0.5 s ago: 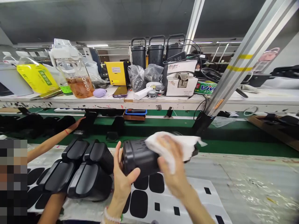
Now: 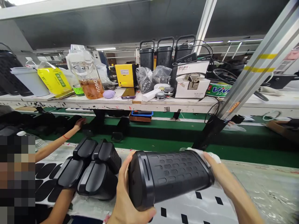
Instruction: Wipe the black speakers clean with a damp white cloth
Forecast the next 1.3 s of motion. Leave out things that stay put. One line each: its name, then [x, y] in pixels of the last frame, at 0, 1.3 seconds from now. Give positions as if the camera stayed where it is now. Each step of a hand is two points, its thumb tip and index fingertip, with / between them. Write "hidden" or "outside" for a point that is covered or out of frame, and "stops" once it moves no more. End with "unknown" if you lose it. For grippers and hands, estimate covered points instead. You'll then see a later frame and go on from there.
black speaker with handle: [171, 176] [163, 184]
left hand: [155, 199]/[129, 156] [144, 181]/[137, 169]

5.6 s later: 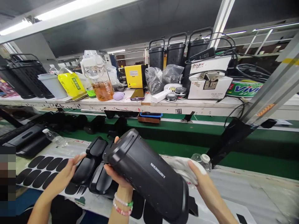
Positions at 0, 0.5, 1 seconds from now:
black speaker with handle: [149, 174] [162, 166] [169, 173]
white cloth: [185, 168] [200, 172] [219, 176]
left hand: [77, 159]/[82, 154] [102, 153]/[122, 143] [127, 146]/[133, 143]
right hand: [185, 162]/[177, 159] [198, 175]/[198, 177] [204, 170]/[202, 170]

